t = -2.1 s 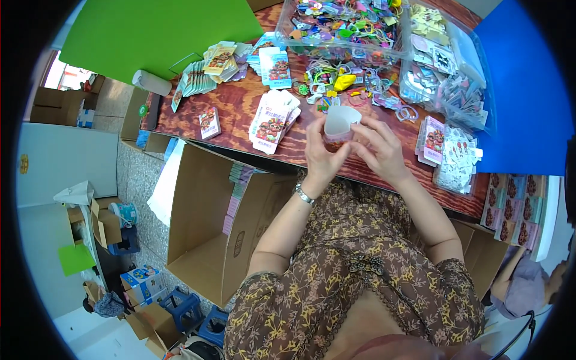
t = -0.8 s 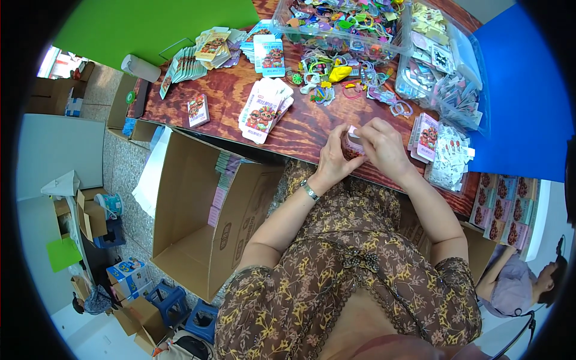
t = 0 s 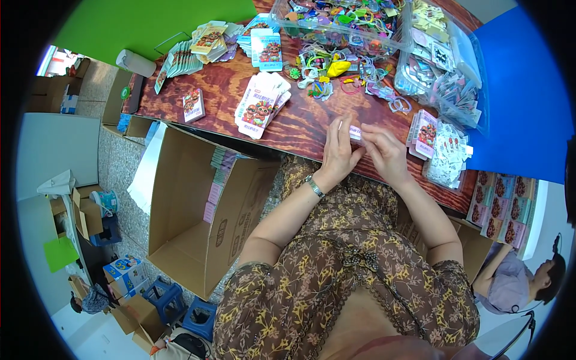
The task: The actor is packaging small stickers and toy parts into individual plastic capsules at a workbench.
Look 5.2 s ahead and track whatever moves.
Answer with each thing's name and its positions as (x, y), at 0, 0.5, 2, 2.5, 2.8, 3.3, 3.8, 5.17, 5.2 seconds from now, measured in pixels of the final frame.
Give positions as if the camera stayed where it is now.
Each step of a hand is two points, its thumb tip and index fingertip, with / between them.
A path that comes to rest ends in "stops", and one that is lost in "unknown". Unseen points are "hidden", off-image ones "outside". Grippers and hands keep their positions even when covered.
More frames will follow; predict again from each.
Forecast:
small pink printed carton: (355, 136) (366, 137) (414, 114) stops
small pink printed carton: (426, 134) (426, 134) (352, 133) (349, 139) (348, 136) (349, 138) (352, 133) (368, 123) (368, 123)
left hand: (361, 146)/(350, 115) (356, 141)/(341, 100) (358, 148)/(345, 125) (359, 151)/(344, 125) (358, 150)/(338, 118) (357, 144)/(347, 117) (359, 144)/(346, 115) (266, 112)/(246, 101) (267, 113)/(246, 101)
right hand: (364, 142)/(364, 135) (383, 125)/(382, 121) (368, 128)/(366, 118) (358, 129)/(353, 128) (356, 135)/(354, 127) (359, 139)/(351, 129) (364, 137)/(364, 130) (372, 123)/(376, 100) (371, 123)/(374, 100)

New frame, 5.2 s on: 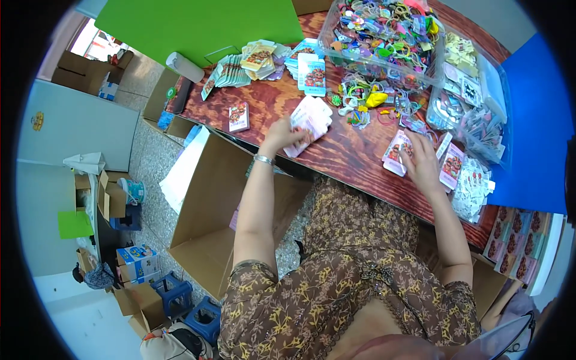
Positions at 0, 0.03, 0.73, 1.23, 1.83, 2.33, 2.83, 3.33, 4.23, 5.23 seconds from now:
small pink printed carton: (399, 153) (399, 153) (405, 150) (405, 150) (405, 150) (405, 150) (399, 155) (376, 152) (369, 148) (379, 160)
stack of flat pink cartons: (308, 124) (308, 125) (339, 136) (338, 136) (358, 85) (344, 12) (353, 18) (362, 29) stops
left hand: (307, 133)/(289, 120) (307, 135)/(289, 120) (322, 147)/(318, 128) (330, 148)/(326, 139) (347, 85)/(343, 74) (342, 14)/(330, 11) (349, 16)/(335, 0) (356, 160)/(369, 141) (379, 164)/(368, 134) (380, 173)/(372, 144)
right hand: (403, 153)/(408, 132) (402, 154)/(406, 132) (370, 151)/(374, 127) (336, 146)/(350, 105) (391, 106)/(407, 82) (390, 161)/(396, 133) (397, 168)/(408, 140) (386, 160)/(391, 137) (375, 171)/(379, 140) (476, 169)/(479, 161)

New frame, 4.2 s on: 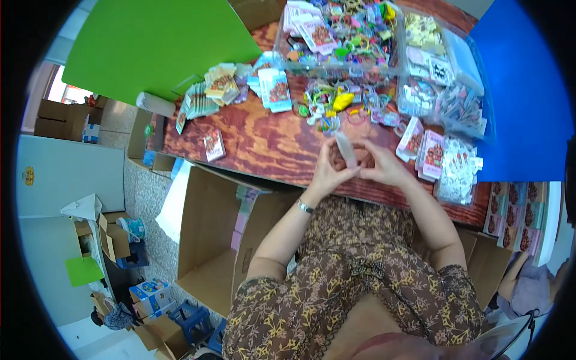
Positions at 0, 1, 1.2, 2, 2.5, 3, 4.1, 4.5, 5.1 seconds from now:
small pink printed carton: (344, 153) (357, 162) (357, 163) (357, 154) (362, 149) (359, 153) (362, 160) (360, 161) (355, 161)
blue-grey sticker card: hidden hidden hidden (455, 99) (394, 140) (373, 150) hidden hidden hidden
left hand: (357, 167)/(341, 138) (361, 174)/(347, 148) (360, 174)/(345, 147) (359, 165)/(344, 141) (365, 163)/(347, 138) (365, 163)/(343, 135) (319, 194)/(310, 183) (312, 229)/(313, 229) (304, 198)/(306, 198)
right hand: (354, 174)/(353, 142) (459, 149)/(461, 140) (465, 141)/(468, 136) (461, 108)/(457, 101) (416, 144)/(419, 130) (393, 150)/(388, 140) (376, 159)/(373, 148) (375, 159)/(372, 150) (371, 165)/(368, 155)

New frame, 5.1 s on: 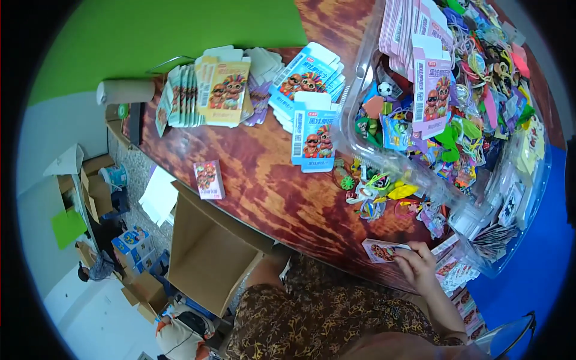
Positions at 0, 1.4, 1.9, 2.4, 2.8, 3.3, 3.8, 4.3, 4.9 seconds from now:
small pink printed carton: (384, 252) (379, 242) (380, 232) (377, 229) (375, 229) (381, 231) (383, 231) (385, 233) (398, 234)
blue-grey sticker card: hidden (379, 243) (380, 231) (377, 229) (376, 228) (380, 231) (382, 231) (385, 234) (395, 234)
small white sachet: hidden hidden hidden hidden hidden (458, 254) (473, 253) (472, 251) (413, 246)
left hand: (306, 199)/(308, 196) (375, 236)/(384, 225) (379, 236)/(378, 217) (378, 234)/(375, 216) (378, 234)/(375, 215) (381, 235)/(379, 219) (381, 234)/(381, 221) (381, 237)/(391, 232) (387, 237)/(396, 228)
right hand: (398, 259)/(399, 252) (373, 252)/(385, 244) (469, 243)/(476, 239) (469, 235)/(480, 228) (455, 257)/(458, 252) (457, 256)/(458, 255) (468, 252)/(468, 252) (469, 250)/(469, 250) (419, 249)/(420, 246)

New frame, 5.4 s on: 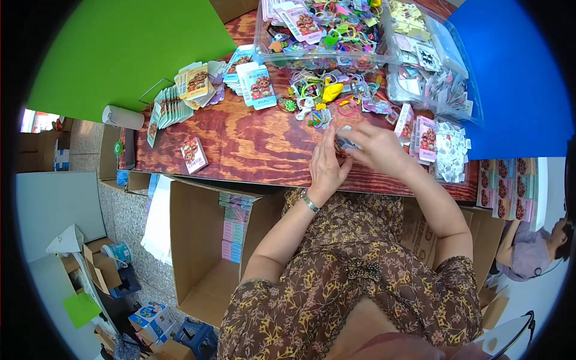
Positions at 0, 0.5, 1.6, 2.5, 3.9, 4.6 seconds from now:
small pink printed carton: (344, 141) (337, 159) (324, 158) (328, 150) (333, 156) (331, 156)
blue-grey sticker card: (346, 151) (335, 160) (322, 158) (328, 149) hidden hidden
small green plastic toy: hidden (321, 129) (340, 132) hidden hidden hidden
left hand: (348, 159)/(330, 128) (338, 171)/(319, 143) (331, 169)/(305, 146) (338, 158)/(306, 136) (326, 163)/(327, 156) (327, 163)/(324, 156)
right hand: (353, 144)/(348, 132) (329, 128)/(328, 121) (340, 130)/(344, 123) (344, 146)/(341, 130) (343, 155)/(337, 148) (344, 167)/(333, 158)

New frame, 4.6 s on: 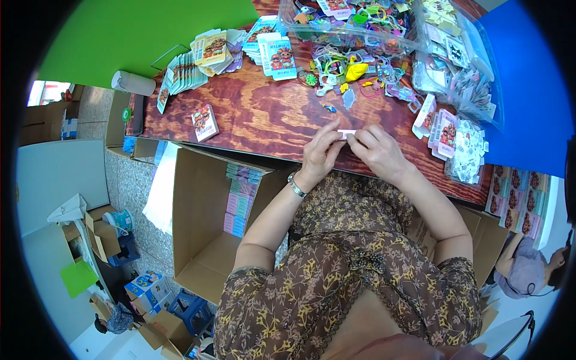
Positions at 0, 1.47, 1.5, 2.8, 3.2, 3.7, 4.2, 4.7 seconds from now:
small pink printed carton: (425, 116) (425, 116) (431, 104) (369, 143) (361, 127) (358, 133) (356, 130) (355, 129)
small pink printed carton: (348, 136) (295, 123) (288, 122) (268, 121) stops
pale grey sticker card: hidden hidden hidden hidden (383, 130) (374, 133) stops
left hand: (342, 143)/(340, 135) (295, 134)/(287, 100) (289, 133)/(282, 99) (368, 158)/(356, 123) (366, 143)/(347, 112) (354, 141)/(345, 113) stops
right hand: (360, 149)/(349, 138) (408, 125)/(403, 111) (410, 125)/(406, 112) (447, 72)/(451, 70) (398, 126)/(401, 120) (387, 131)/(386, 124) (385, 134)/(382, 124) (386, 136)/(384, 129)

